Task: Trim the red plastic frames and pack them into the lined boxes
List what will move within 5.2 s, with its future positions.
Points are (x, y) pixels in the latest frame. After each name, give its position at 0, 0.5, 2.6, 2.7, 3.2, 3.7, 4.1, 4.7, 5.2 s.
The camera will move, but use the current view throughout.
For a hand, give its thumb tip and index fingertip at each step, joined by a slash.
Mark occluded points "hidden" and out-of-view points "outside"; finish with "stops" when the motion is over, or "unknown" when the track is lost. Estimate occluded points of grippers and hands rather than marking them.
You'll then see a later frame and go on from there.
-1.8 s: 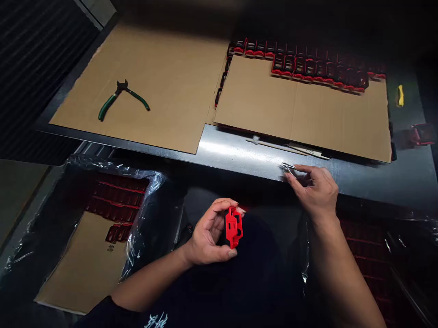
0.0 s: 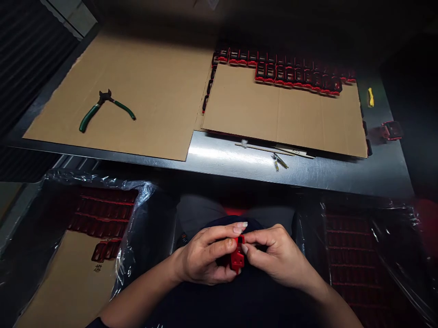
red and black plastic frame: (335, 86) (335, 86) hidden hidden (263, 221) (234, 237) (240, 222) (271, 216) (261, 218)
red and black plastic frame: (326, 84) (326, 84) hidden hidden hidden hidden (227, 250) (230, 244) (230, 254)
right hand: (241, 247)/(234, 261) (240, 246)/(234, 262) (324, 85)/(328, 79) (319, 85)/(324, 80) (236, 226)/(243, 221) (232, 213)/(232, 201) (254, 226)/(243, 217) (260, 222)/(257, 219) (253, 232)/(251, 229)

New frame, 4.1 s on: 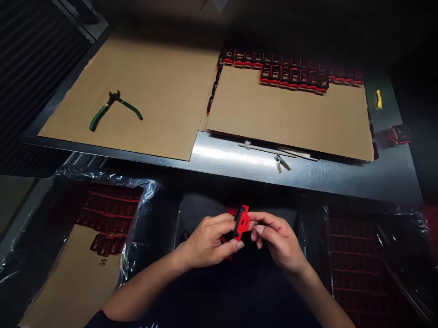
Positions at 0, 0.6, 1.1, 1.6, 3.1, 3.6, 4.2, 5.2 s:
red and black plastic frame: (242, 222) (273, 217) (263, 219) (256, 221) (266, 225) (272, 230) (263, 230) (239, 230)
red and black plastic frame: (228, 250) (234, 243) (232, 253) (231, 251) (239, 235) (241, 240) (235, 236) (227, 238)
left hand: (243, 242)/(246, 235) (238, 230)/(243, 210) (253, 229)/(253, 228) (251, 233)/(248, 210) (242, 234)/(250, 201) (248, 247)/(248, 204) (243, 252)/(253, 202) (240, 244)/(248, 205)
right hand: (255, 226)/(244, 218) (262, 223)/(258, 220) (254, 233)/(252, 229) (254, 233)/(249, 231) (262, 229)/(252, 221) (267, 225)/(259, 232) (267, 228)/(261, 230) (281, 175)/(291, 165)

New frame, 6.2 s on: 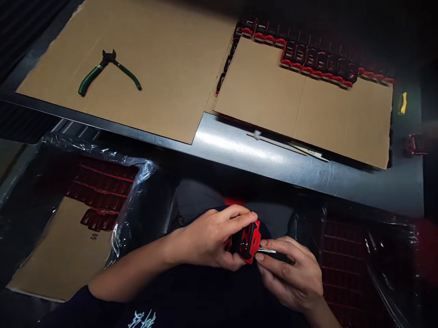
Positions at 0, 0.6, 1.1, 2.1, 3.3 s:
metal nail clipper: (267, 251) (265, 251) (262, 255) (292, 158) (292, 158)
red and black plastic frame: (250, 241) (249, 239) (247, 240) (230, 237) (252, 229)
red and black plastic frame: (229, 244) (229, 242) (229, 242) (216, 239) (237, 230)
left hand: (243, 254)/(261, 217) (244, 253)/(259, 217) (243, 255)/(259, 219) (231, 257)/(231, 218) (245, 254)/(247, 209)
right hand: (263, 258)/(256, 260) (262, 259)/(256, 260) (261, 262)/(253, 260) (238, 244)/(231, 236) (259, 235)/(247, 222)

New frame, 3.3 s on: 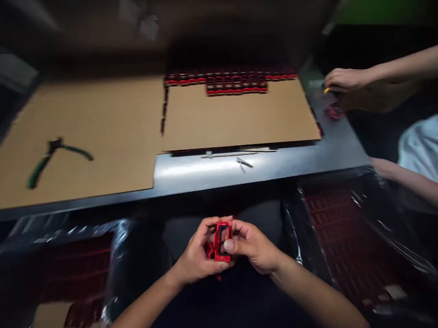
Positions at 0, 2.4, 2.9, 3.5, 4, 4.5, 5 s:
red and black plastic frame: (211, 250) hidden hidden (257, 203) (209, 227) (219, 231) (220, 233)

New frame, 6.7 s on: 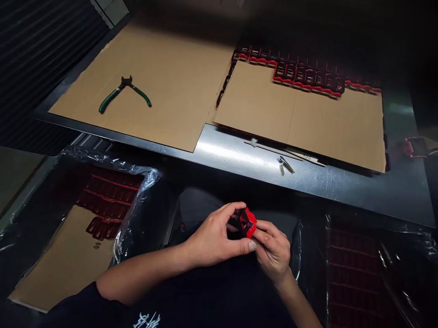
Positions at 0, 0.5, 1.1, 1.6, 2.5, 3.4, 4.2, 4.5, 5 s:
metal nail clipper: (285, 165) (285, 165) (285, 165) (285, 165) (285, 165) (263, 254) (258, 245) (239, 239) (258, 253)
red and black plastic frame: (247, 223) (250, 224) (250, 230) (252, 234) (239, 214) (249, 242) (254, 234) (245, 227) (246, 245)
left hand: (256, 245)/(250, 206) (245, 234)/(255, 205) (244, 236)/(252, 203) (247, 251)/(253, 199) (241, 234)/(244, 195) (243, 259)/(260, 218) (232, 247)/(251, 205) (244, 250)/(250, 211) (245, 270)/(258, 220)
right hand: (250, 235)/(245, 228) (254, 228)/(250, 221) (257, 230)/(253, 230) (260, 232)/(250, 228) (272, 207)/(269, 196) (257, 260)/(252, 259) (262, 247)/(248, 237) (242, 253)/(241, 232) (253, 264)/(248, 262)

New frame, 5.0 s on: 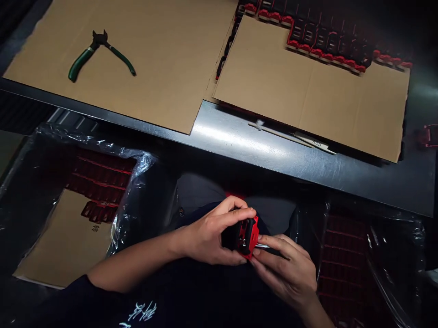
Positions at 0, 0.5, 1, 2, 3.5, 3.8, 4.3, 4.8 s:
metal nail clipper: (262, 245) (262, 246) (262, 246) (306, 153) (268, 251) (267, 251) (266, 251) (262, 247)
red and black plastic frame: (248, 236) (246, 235) (246, 234) (223, 221) (249, 236) (248, 235) stops
left hand: (246, 259)/(262, 212) (244, 260)/(259, 211) (243, 264)/(259, 212) (224, 251)/(222, 202) (246, 252)/(261, 212) (246, 251)/(261, 211) (247, 251)/(259, 209) (246, 253)/(251, 206)
right hand: (255, 253)/(250, 253) (254, 255)/(250, 255) (253, 257)/(248, 253) (266, 205)/(261, 200) (262, 254)/(255, 256) stops

